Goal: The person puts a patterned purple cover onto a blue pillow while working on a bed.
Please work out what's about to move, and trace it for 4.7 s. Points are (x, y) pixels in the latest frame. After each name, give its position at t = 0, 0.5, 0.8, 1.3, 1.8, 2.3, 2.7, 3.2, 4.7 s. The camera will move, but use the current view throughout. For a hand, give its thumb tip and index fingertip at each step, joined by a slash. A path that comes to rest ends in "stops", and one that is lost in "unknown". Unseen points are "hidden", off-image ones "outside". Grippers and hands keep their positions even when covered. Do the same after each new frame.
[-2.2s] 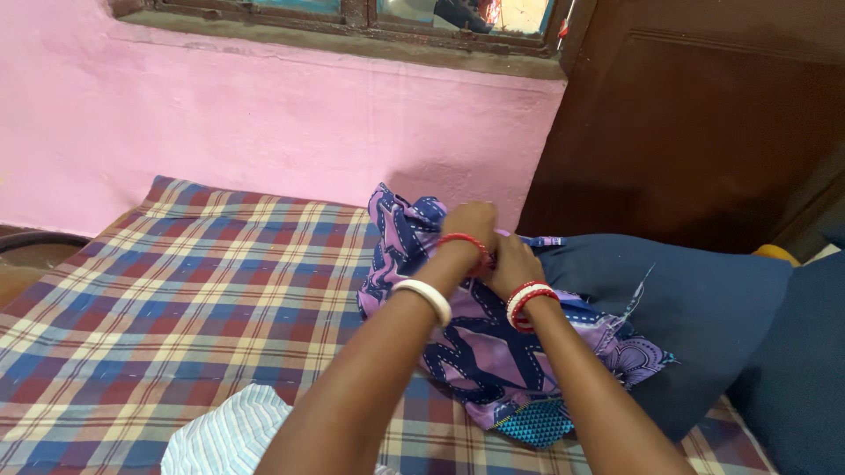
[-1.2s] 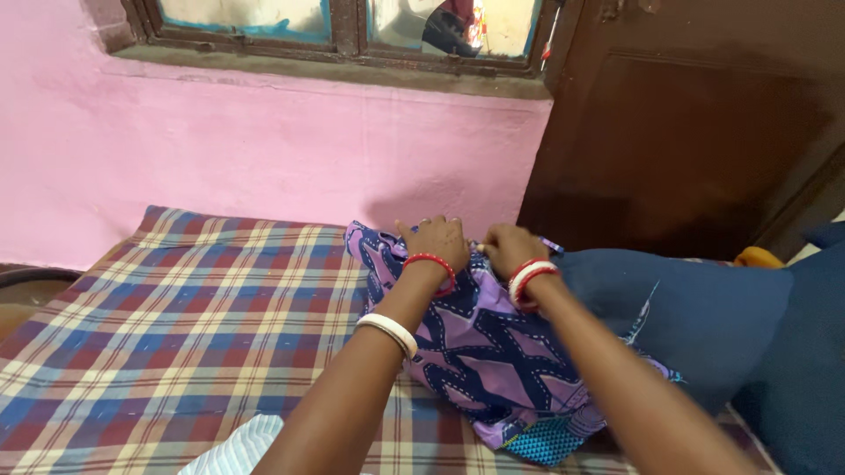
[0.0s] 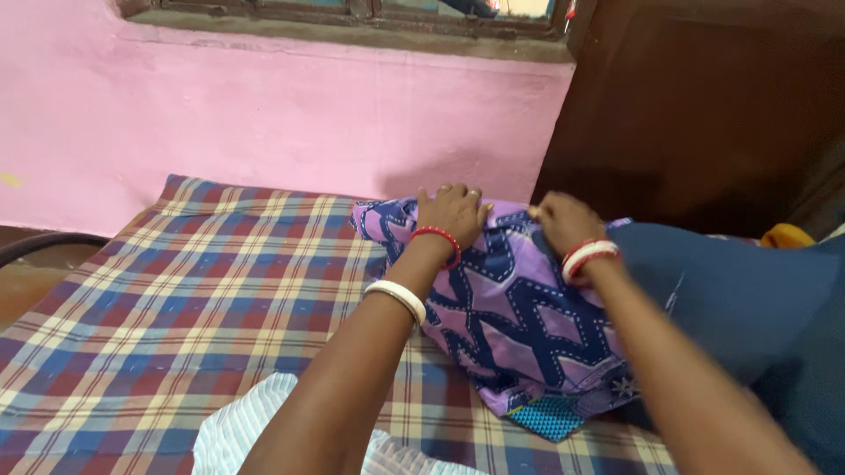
left hand: (489, 204)/(478, 197) (479, 209)/(481, 204) (479, 210)/(480, 206) (578, 208)/(580, 198) (506, 232)/(500, 210) (510, 217)/(490, 223) (502, 233)/(499, 228) (511, 222)/(512, 219) (474, 234)/(463, 215)
right hand: (527, 210)/(537, 215) (512, 236)/(525, 243) (511, 237)/(522, 242) (514, 243)/(523, 237) (510, 237)/(518, 244) (518, 229)/(528, 232) (521, 242)/(532, 244) (511, 258)/(519, 230) (490, 237)/(510, 220)

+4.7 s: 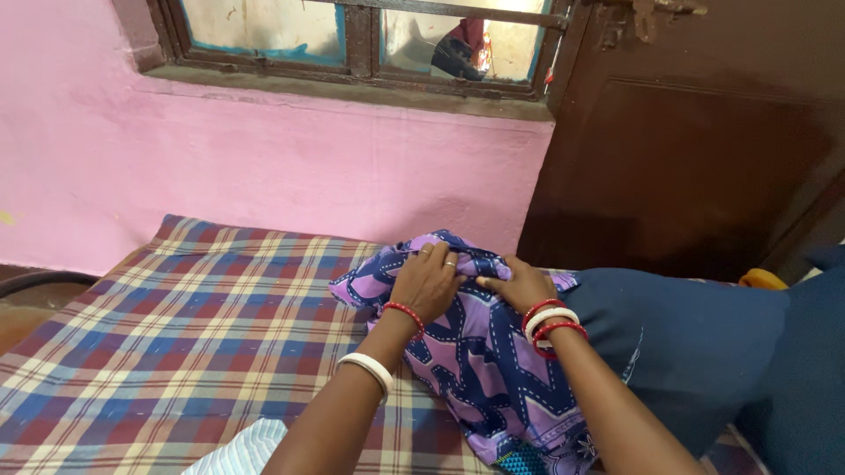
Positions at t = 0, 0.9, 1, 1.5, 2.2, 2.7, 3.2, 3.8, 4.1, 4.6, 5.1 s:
purple patterned pillow cover: (486, 346) (484, 352) (482, 353) (479, 348) (475, 349) (479, 346) (471, 346) (483, 352) (488, 350) (490, 363) (485, 364)
left hand: (462, 278)/(452, 260) (463, 278)/(468, 259) (459, 269)/(459, 250) (440, 241)/(441, 223) (440, 264)/(434, 246) (438, 267)/(428, 252) (435, 275)/(433, 263) (435, 235)/(439, 227) (431, 242)/(430, 241) (443, 257)/(434, 254) (437, 264)/(437, 258)
right hand: (478, 280)/(496, 264) (479, 290)/(499, 269) (477, 291)/(500, 267) (475, 293)/(496, 270) (474, 263)/(473, 255) (503, 258)/(510, 262) (460, 281)/(462, 245) (467, 290)/(469, 251) (495, 256)/(485, 255) (482, 289)/(497, 249) (476, 303)/(481, 273)

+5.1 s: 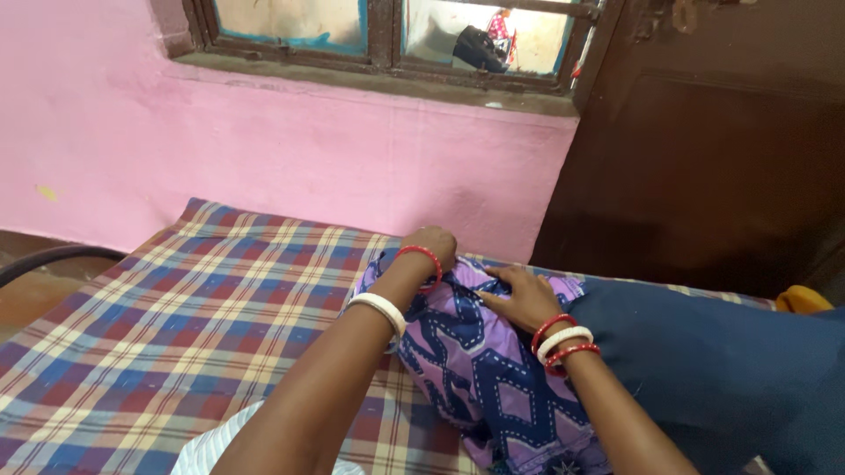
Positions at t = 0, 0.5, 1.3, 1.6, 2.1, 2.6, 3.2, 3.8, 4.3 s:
purple patterned pillow cover: (488, 363) (482, 359) (481, 351) (486, 356) (487, 358) (489, 351) (492, 351) (479, 340) (468, 353)
dark blue pillow: (673, 369) (666, 368) (679, 375) (678, 375) (678, 371) (672, 360) (668, 360) (660, 363) (651, 361)
left hand: (446, 257)/(447, 251) (501, 275)/(498, 274) (491, 258)/(477, 251) (491, 266)/(486, 260) (488, 265)/(485, 259) (471, 256)/(465, 246) (485, 271)/(480, 255) (514, 275)/(532, 255) (465, 253)/(465, 249)
right hand: (483, 299)/(490, 269) (482, 302)/(518, 247) (584, 250)/(590, 257) (528, 269)/(537, 270) (510, 275)/(519, 274) (523, 266)/(524, 259) (531, 269)/(537, 264) (486, 303)/(534, 248) (467, 310)/(479, 256)

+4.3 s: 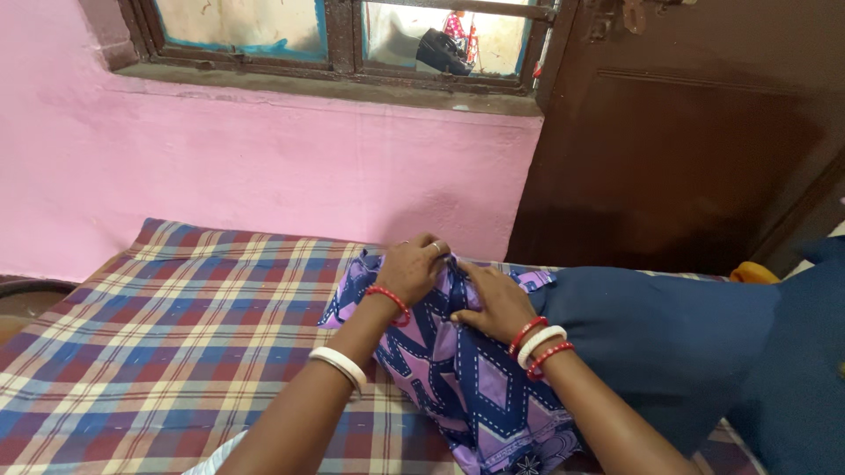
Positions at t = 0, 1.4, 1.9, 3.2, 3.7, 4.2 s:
purple patterned pillow cover: (457, 362) (456, 356) (451, 358) (461, 320) (416, 325) (403, 320)
dark blue pillow: (634, 354) (632, 356) (633, 357) (633, 371) (586, 418) (591, 412)
left hand: (446, 260)/(445, 256) (449, 255)/(448, 254) (432, 249)/(431, 236) (453, 242)/(435, 239) (412, 293)/(401, 289) (423, 291)/(421, 283)
right hand: (453, 318)/(460, 263) (444, 327)/(441, 290) (441, 322)/(440, 266) (495, 284)/(480, 250) (425, 370)/(426, 293) (463, 335)/(446, 294)

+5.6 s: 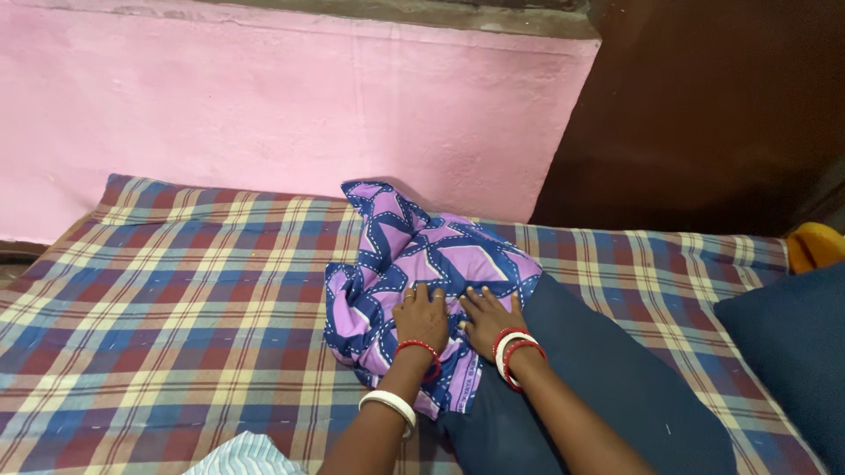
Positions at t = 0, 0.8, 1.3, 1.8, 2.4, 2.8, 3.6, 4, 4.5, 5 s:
purple patterned pillow cover: (422, 284) (424, 294) (420, 290) (434, 288) (429, 295) (440, 290) (432, 294) (438, 289) (428, 299) (441, 292)
dark blue pillow: (574, 383) (571, 409) (565, 396) (570, 409) (563, 404) (563, 405) (553, 390) (562, 381) (562, 395) (568, 394)
left hand: (444, 306)/(439, 295) (477, 316)/(476, 307) (490, 308)/(489, 304) (516, 326)/(512, 298) (501, 320)/(510, 310) (515, 326)/(507, 306) (510, 274)/(497, 246) (501, 278)/(491, 253) (499, 279)/(488, 256) (501, 290)/(495, 262)
right hand: (465, 326)/(463, 299) (506, 329)/(513, 326) (532, 316)/(508, 293) (558, 325)/(550, 317) (539, 277)/(539, 274) (571, 302)/(569, 296) (525, 275)/(531, 261) (533, 268)/(531, 263) (547, 291)/(545, 289) (581, 289)/(588, 295)

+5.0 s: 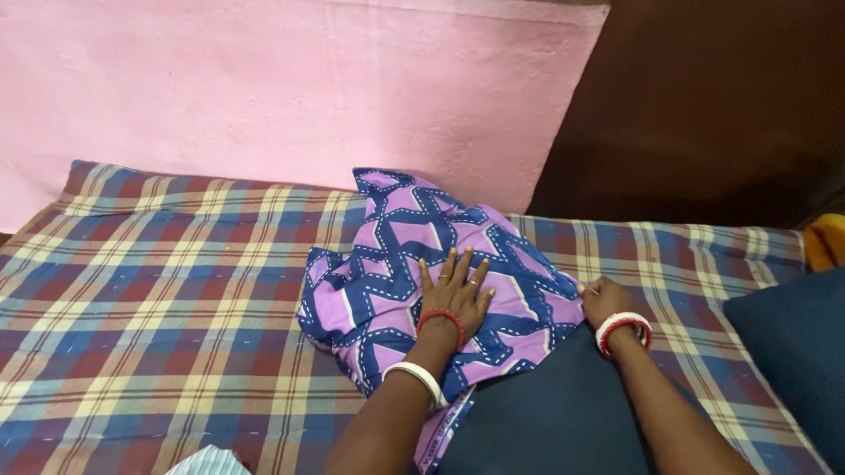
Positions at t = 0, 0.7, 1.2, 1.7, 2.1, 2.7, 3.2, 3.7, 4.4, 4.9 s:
purple patterned pillow cover: (428, 290) (431, 292) (424, 289) (431, 286) (420, 291) (408, 297) (460, 258) (445, 259) (439, 252) (438, 254)
dark blue pillow: (561, 402) (559, 412) (567, 409) (569, 406) (558, 414) (556, 424) (575, 392) (566, 409) (570, 396) (575, 401)
left hand: (490, 291)/(484, 260) (500, 301)/(471, 266) (538, 289)/(535, 275) (553, 274)/(556, 263) (549, 305)/(516, 268) (500, 330)/(508, 313) (600, 310)/(607, 285) (479, 332)/(482, 296) (441, 313)/(436, 297) (434, 317)/(438, 296)
right hand: (579, 288)/(586, 294) (575, 306)/(571, 304) (559, 309)/(554, 300) (576, 282)/(562, 274) (553, 306)/(555, 290) (516, 344)/(556, 298) (566, 292)/(581, 280) (539, 300)/(563, 269) (466, 348)/(485, 303) (439, 384)/(458, 335)

